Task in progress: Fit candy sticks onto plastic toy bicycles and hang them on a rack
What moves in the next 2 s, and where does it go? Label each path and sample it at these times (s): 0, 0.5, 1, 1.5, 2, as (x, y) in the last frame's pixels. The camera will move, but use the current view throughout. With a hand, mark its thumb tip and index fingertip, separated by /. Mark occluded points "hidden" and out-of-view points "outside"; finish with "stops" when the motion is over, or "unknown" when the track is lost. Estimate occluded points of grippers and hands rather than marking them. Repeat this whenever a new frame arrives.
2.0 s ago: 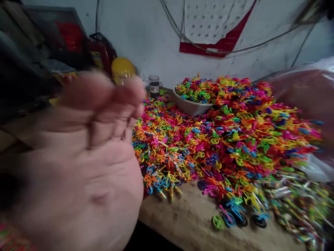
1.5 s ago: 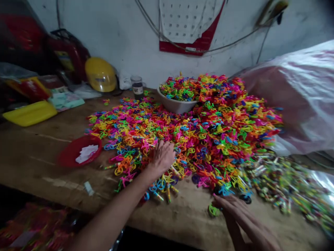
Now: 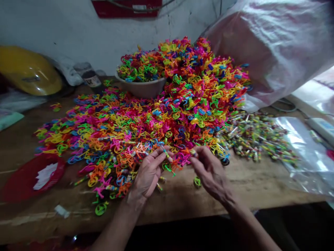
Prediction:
toy bicycle with lime green wheels: (168, 162) (185, 162) (124, 139) hidden hidden
wrapped candy stick: (194, 152) (206, 170) (195, 165) (168, 146) (186, 142)
left hand: (169, 154)/(169, 148) (165, 155)/(171, 156) (130, 143)/(126, 139) (156, 162)/(158, 156) (132, 157)/(138, 148)
right hand: (195, 157)/(194, 155) (200, 171)/(195, 164) (196, 168)/(189, 164) (167, 147)/(166, 150) (184, 145)/(187, 151)

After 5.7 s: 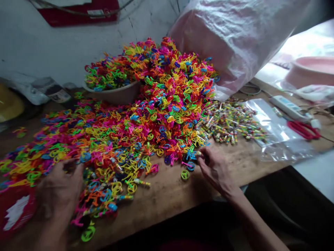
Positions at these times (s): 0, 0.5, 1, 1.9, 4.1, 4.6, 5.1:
black plastic grid rack: hidden hidden hidden hidden outside outside (109, 234)
wrapped candy stick: (199, 153) (182, 187) hidden hidden hidden hidden hidden
bunch of toy bicycles with candy sticks: (107, 188) (110, 191) (120, 183) (112, 165) hidden hidden (101, 171)
left hand: (90, 165)/(83, 160) (92, 197)/(84, 189) (105, 195)/(82, 190) (108, 168)/(93, 166) unknown
right hand: (199, 158)/(198, 158) (182, 190)/(178, 183) (162, 165)/(158, 158) (131, 172)/(127, 161) outside outside (148, 195)/(148, 195)

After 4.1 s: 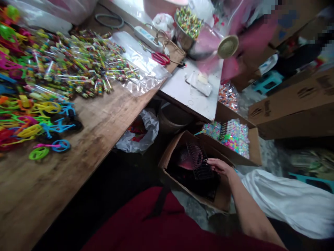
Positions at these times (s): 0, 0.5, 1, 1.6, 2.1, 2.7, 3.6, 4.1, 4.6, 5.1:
black plastic grid rack: (197, 160) (173, 150) hidden outside outside outside outside hidden outside outside
right hand: (206, 161)/(207, 164) (185, 151)/(181, 150) outside unknown

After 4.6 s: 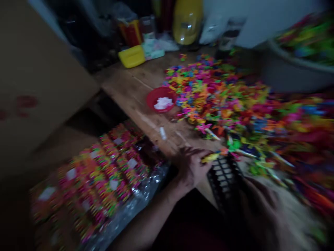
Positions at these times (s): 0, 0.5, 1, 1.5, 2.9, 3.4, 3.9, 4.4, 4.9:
black plastic grid rack: (229, 192) (239, 192) (247, 195) (245, 198) (259, 200) (256, 197) (255, 199) (248, 201) (245, 199)
orange toy bicycle with yellow and blue wheels: (214, 156) (211, 152) (210, 153) (209, 155) (222, 157) (221, 157) (219, 158) (213, 160) (211, 160)
pink toy bicycle with green wheel: (233, 147) (233, 147) (256, 150) (238, 164) (260, 159) (257, 156) (244, 154) (246, 156) (249, 157)
left hand: (211, 160)/(214, 155) (216, 156)/(213, 153) (216, 157)/(212, 154) (213, 160)/(209, 156) (229, 160)/(232, 143) (227, 162)/(234, 152) (225, 162)/(232, 154) (215, 168)/(217, 153) (214, 166)/(218, 161)
right hand: (240, 192)/(240, 180) (255, 158)/(250, 155) (262, 165)/(256, 162) (240, 178)/(237, 173) (248, 163)/(241, 156) (242, 159)/(237, 159) (236, 156)/(233, 155) (235, 158)/(233, 159) (236, 157)/(231, 159)

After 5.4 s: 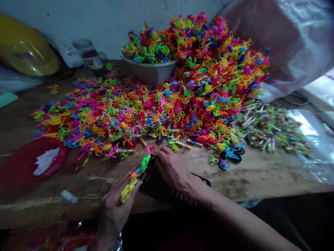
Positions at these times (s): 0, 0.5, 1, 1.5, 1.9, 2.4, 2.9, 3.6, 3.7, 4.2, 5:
black plastic grid rack: (170, 185) (169, 173) (173, 173) (172, 173) (164, 175) stops
orange toy bicycle with yellow and blue wheels: (130, 184) (130, 190) (139, 187) (140, 187) (136, 184) (137, 178) (133, 181) (126, 187) (129, 183) (130, 176) (130, 175)
pink toy bicycle with green wheel: (146, 160) (139, 162) (139, 162) (139, 162) (139, 162) (139, 161) (136, 163) (134, 163) (134, 162) stops
green toy bicycle with yellow and red wheels: (174, 144) (173, 147) (165, 171) (154, 184) (144, 178) (141, 181) (134, 183) (130, 184) (134, 182) (134, 174) (134, 177)
yellow toy bicycle with blue and purple wheels: hidden hidden (159, 137) (159, 137) (159, 137) (159, 137) (159, 137) (156, 153) (156, 153) (168, 152) (144, 159)
left hand: (138, 185)/(136, 178) (140, 186)/(138, 179) (144, 186)/(145, 176) (136, 193)/(141, 180) (143, 183)/(133, 162) (143, 172)/(136, 155) (136, 173)/(131, 158) (137, 178)/(119, 156) (137, 176)/(124, 154) (136, 172)/(126, 149) (137, 171)/(129, 150)
right hand: (160, 161)/(158, 160) (181, 152)/(178, 150) (168, 175)/(164, 178) (155, 186)/(154, 191) (150, 185)/(150, 190) (149, 187)/(144, 185) (178, 133)/(175, 133) (163, 161)/(163, 159) (164, 160)/(162, 159) (168, 160)/(166, 158) (146, 159)/(143, 162)

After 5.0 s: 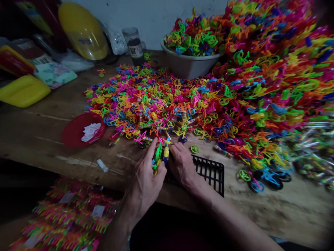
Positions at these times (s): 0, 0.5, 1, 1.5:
orange toy bicycle with yellow and blue wheels: (154, 164) (148, 176) stops
green toy bicycle with yellow and red wheels: (158, 167) (155, 178) stops
left hand: (162, 162)/(156, 139) (164, 138)/(167, 136) (164, 139)/(168, 136) (144, 150)/(147, 138)

